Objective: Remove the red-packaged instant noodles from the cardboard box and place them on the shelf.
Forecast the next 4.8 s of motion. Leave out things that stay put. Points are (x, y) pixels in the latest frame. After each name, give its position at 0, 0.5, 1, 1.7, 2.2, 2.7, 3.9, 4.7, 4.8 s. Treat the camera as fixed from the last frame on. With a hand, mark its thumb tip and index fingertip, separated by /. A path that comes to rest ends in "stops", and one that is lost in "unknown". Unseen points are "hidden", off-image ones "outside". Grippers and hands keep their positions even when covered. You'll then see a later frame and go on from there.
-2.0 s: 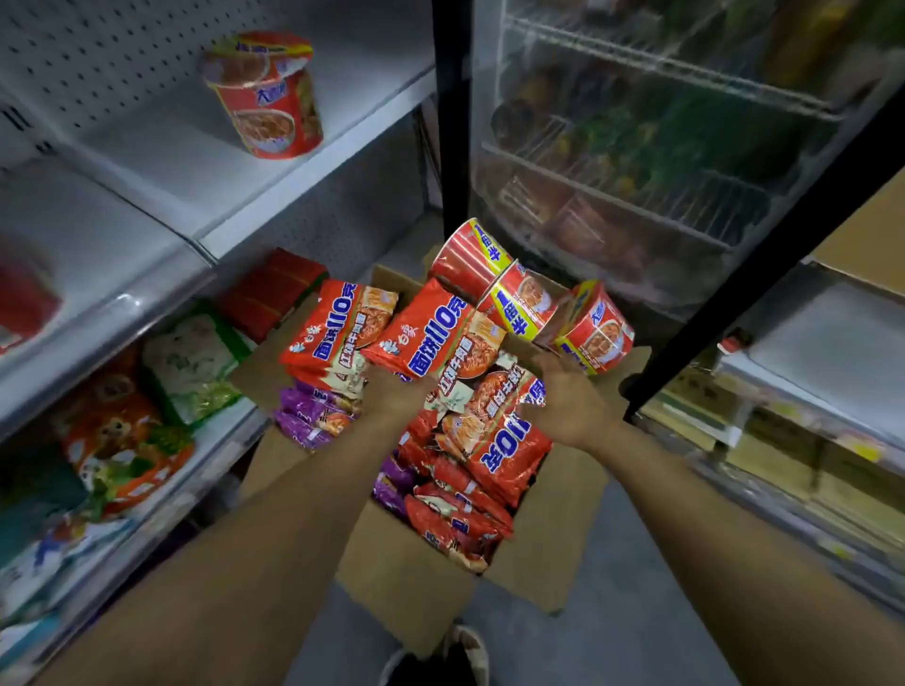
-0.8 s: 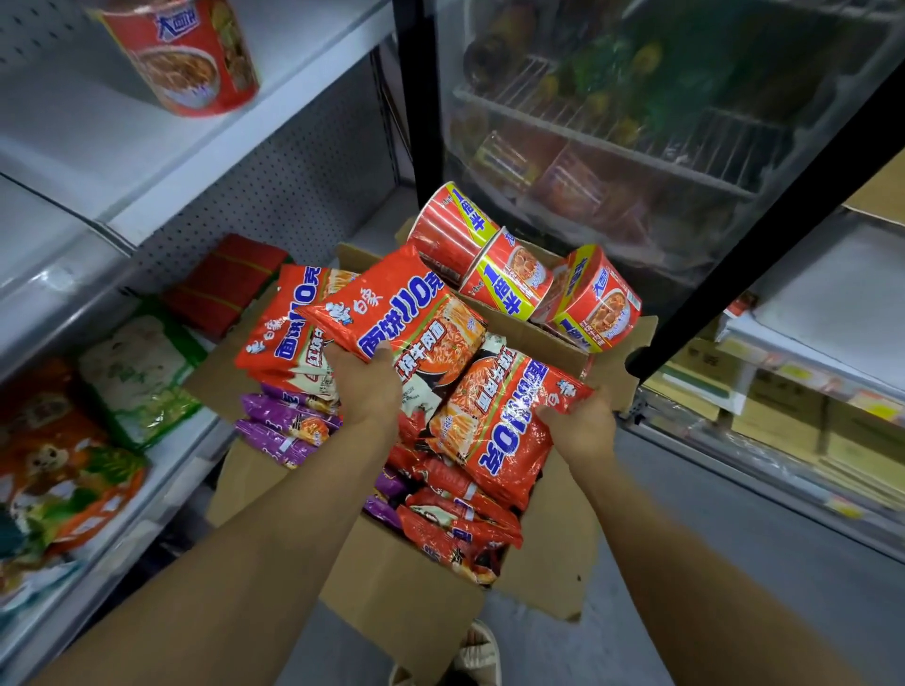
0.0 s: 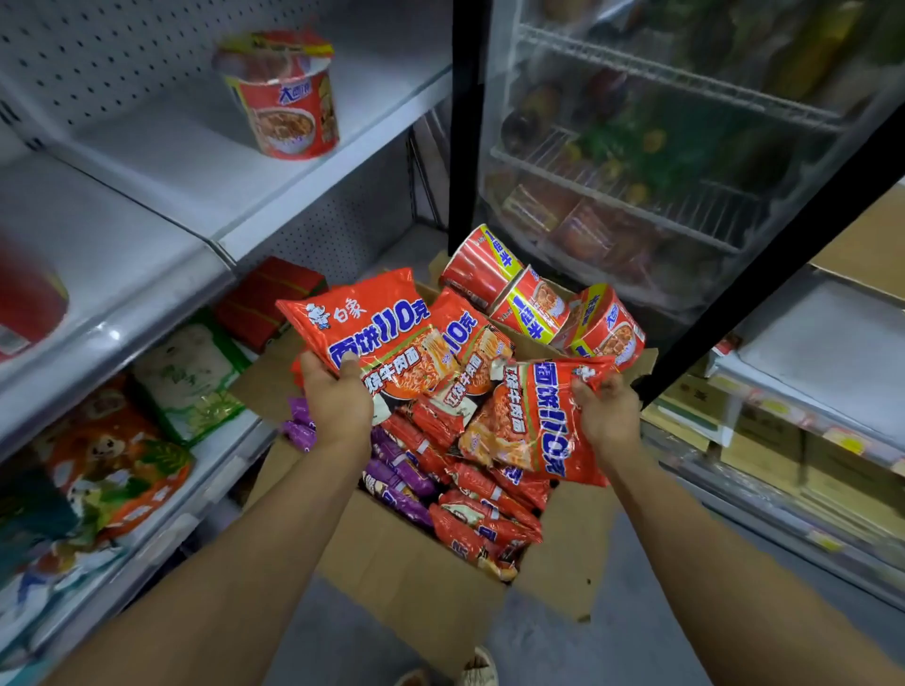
red instant noodle packet: (371, 337) (300, 333) (301, 348) (306, 349) (258, 385) (40, 524) hidden hidden hidden
red instant noodle packet: (542, 417) (468, 324) (445, 331) (441, 331) (426, 324) (288, 371) hidden hidden hidden
left hand: (347, 350)/(340, 344) (262, 350)/(254, 334) (268, 372)/(257, 358) (271, 371)/(257, 356) (227, 405)/(215, 395) outside unknown
right hand: (575, 377)/(580, 376) (448, 284)/(455, 295) (400, 299)/(405, 290) (444, 328)/(473, 331) (438, 315)/(457, 291) (309, 350)/(322, 311) unknown

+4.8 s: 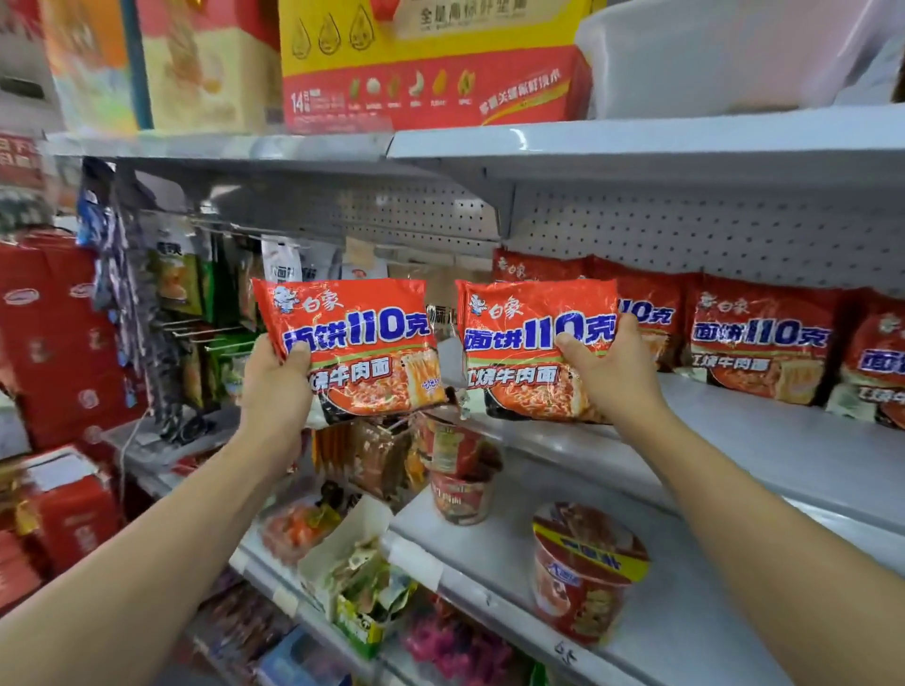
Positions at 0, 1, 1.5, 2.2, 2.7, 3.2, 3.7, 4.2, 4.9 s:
red instant noodle packet: (353, 347) (389, 276) (402, 279) (449, 284) (492, 290) (498, 296) (491, 293) stops
red instant noodle packet: (537, 349) (515, 290) (524, 293) (513, 258) stops
left hand: (297, 338)/(307, 323) (386, 287)/(390, 269) (399, 292)/(405, 279) (441, 290)/(445, 280) (479, 290)/(482, 281) (484, 299)/(478, 293) (485, 301)/(470, 278) (487, 305)/(474, 272) (579, 352)/(590, 305)
right hand: (561, 331)/(593, 316) (527, 282)/(566, 282) (533, 294)/(564, 294) (544, 293)/(567, 255) (564, 317)/(594, 285) (562, 330)/(598, 298) (584, 361)/(607, 297) (605, 345)/(610, 291) (626, 375)/(673, 323)

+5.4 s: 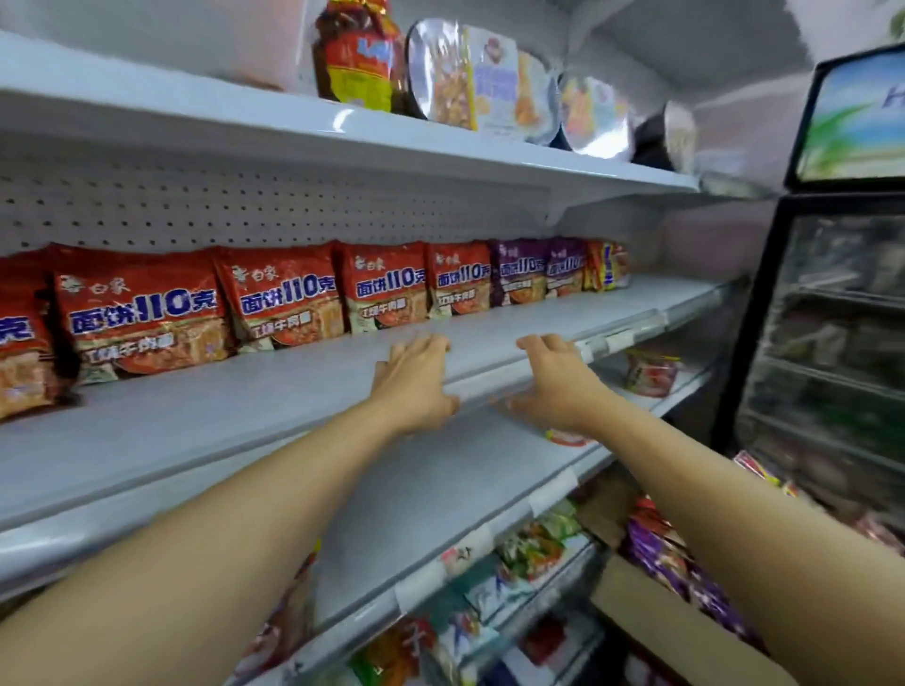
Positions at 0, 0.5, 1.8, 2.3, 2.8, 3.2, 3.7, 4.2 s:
red instant noodle packet: hidden hidden (758, 511) (758, 511) (758, 508) (756, 504) (743, 503) (738, 500)
left hand: (464, 395)/(447, 341) (702, 493)/(672, 441) (772, 515)/(742, 501) (761, 517)/(717, 525) (765, 505)/(737, 524) (758, 503)/(737, 503) (745, 502)/(721, 501) (740, 499)/(719, 500)
right hand: (503, 399)/(519, 336) (753, 512)/(761, 457) (827, 531)/(835, 503) (817, 539)/(814, 510) (828, 554)/(829, 532) (842, 571)/(857, 559) (842, 578)/(859, 586) (842, 585)/(859, 588)

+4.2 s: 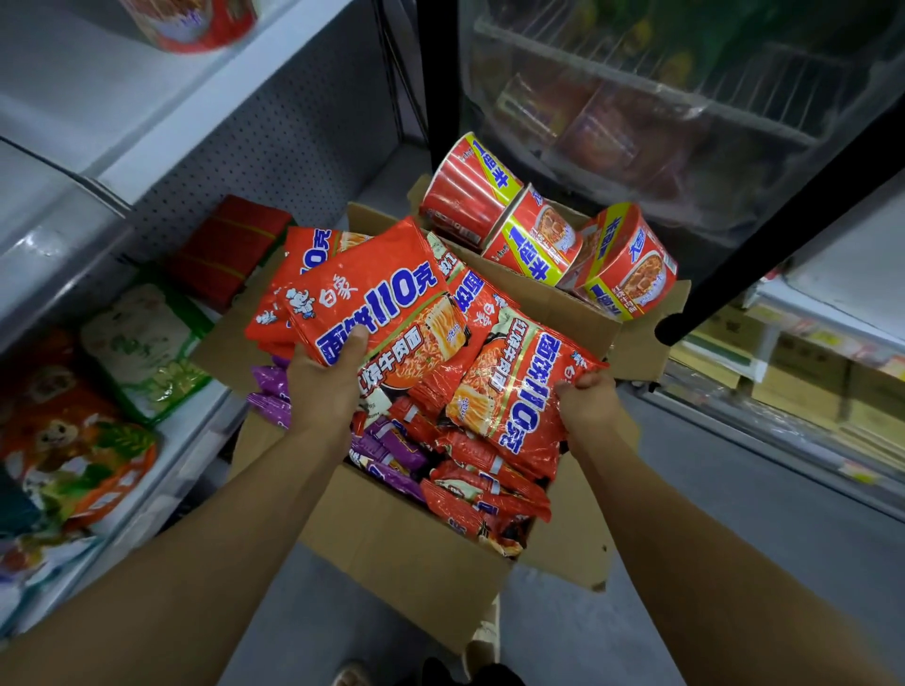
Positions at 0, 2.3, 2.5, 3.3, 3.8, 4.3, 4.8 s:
red instant noodle packet: (379, 311) (251, 354) (232, 362) outside hidden hidden hidden
red instant noodle packet: (523, 385) (421, 290) (406, 284) outside hidden hidden hidden
left hand: (362, 326)/(343, 322) (215, 364)/(213, 362) (188, 368)/(184, 367) outside unknown
right hand: (555, 379)/(574, 384) (446, 292)/(494, 301) (443, 274)/(499, 262) (19, 335)/(61, 272) unknown

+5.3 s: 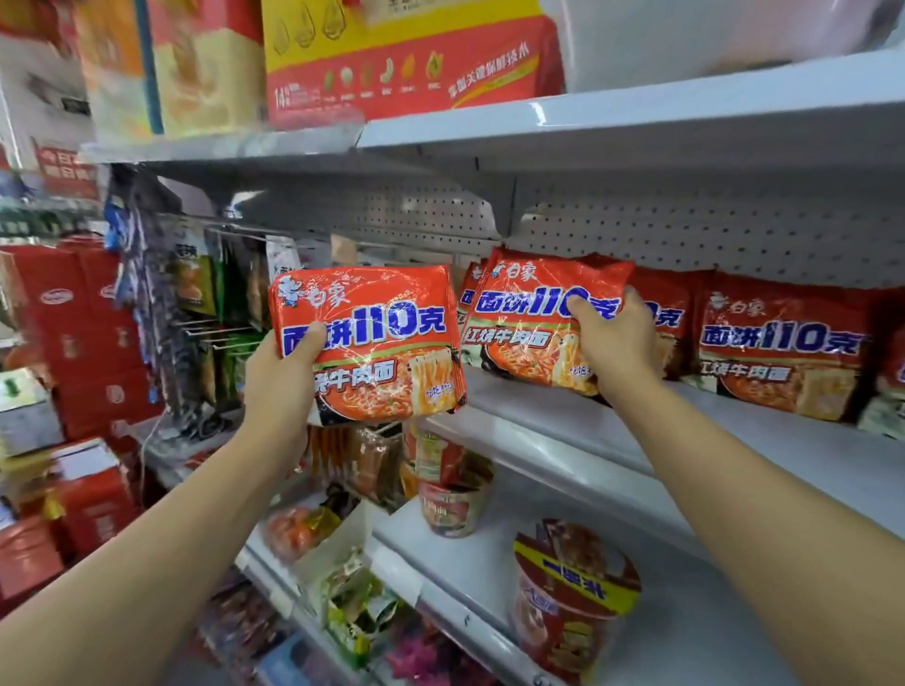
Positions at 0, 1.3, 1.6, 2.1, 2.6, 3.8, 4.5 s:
red instant noodle packet: (371, 342) (438, 307) (471, 310) (478, 320) (476, 315) hidden hidden
red instant noodle packet: (544, 320) (496, 302) (474, 259) (474, 259) (474, 259) hidden hidden
left hand: (320, 318)/(322, 314) (412, 285)/(416, 285) (447, 282)/(450, 290) (452, 296)/(442, 297) (463, 298)/(444, 261) unknown
right hand: (569, 287)/(599, 289) (521, 299)/(559, 293) (555, 299)/(586, 299) (557, 308)/(597, 310) (551, 323)/(601, 308) unknown

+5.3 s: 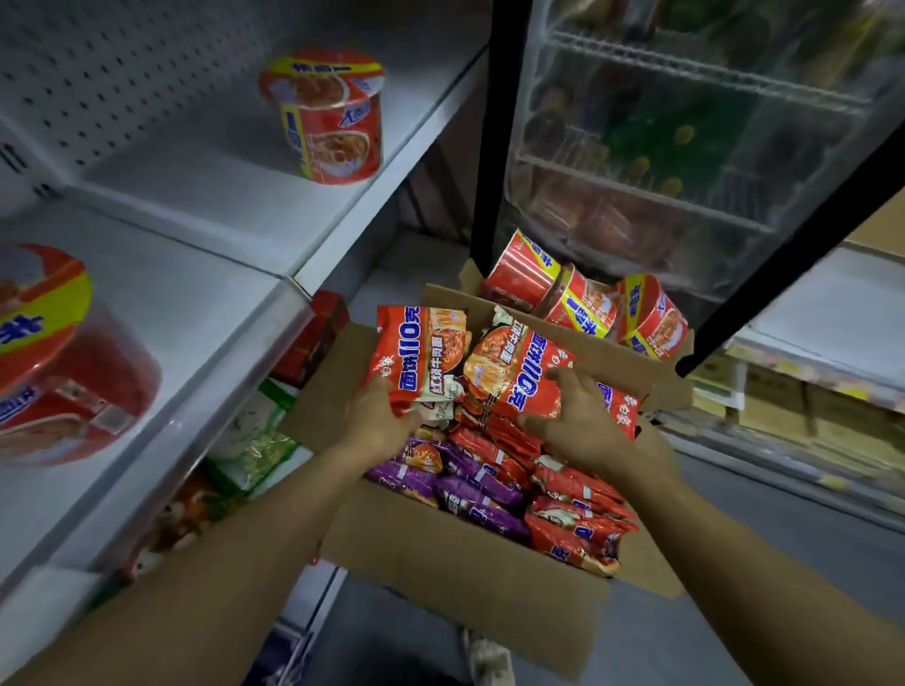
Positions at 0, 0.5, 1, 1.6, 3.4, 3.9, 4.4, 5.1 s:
red instant noodle packet: (421, 354) (421, 354) (412, 354) (399, 343) (389, 395) (372, 419) (225, 619) hidden
red instant noodle packet: (520, 371) (518, 366) (518, 372) (514, 373) hidden (464, 354) (411, 428) hidden
left hand: (423, 410)/(400, 387) (423, 364)/(406, 397) (409, 350)/(393, 383) (392, 350)/(368, 358) (367, 393)/(351, 388) (346, 416)/(317, 412) (151, 638)/(117, 611) unknown
right hand: (517, 413)/(544, 368) (530, 380)/(548, 348) (529, 374)/(560, 363) (524, 364)/(538, 368) unknown

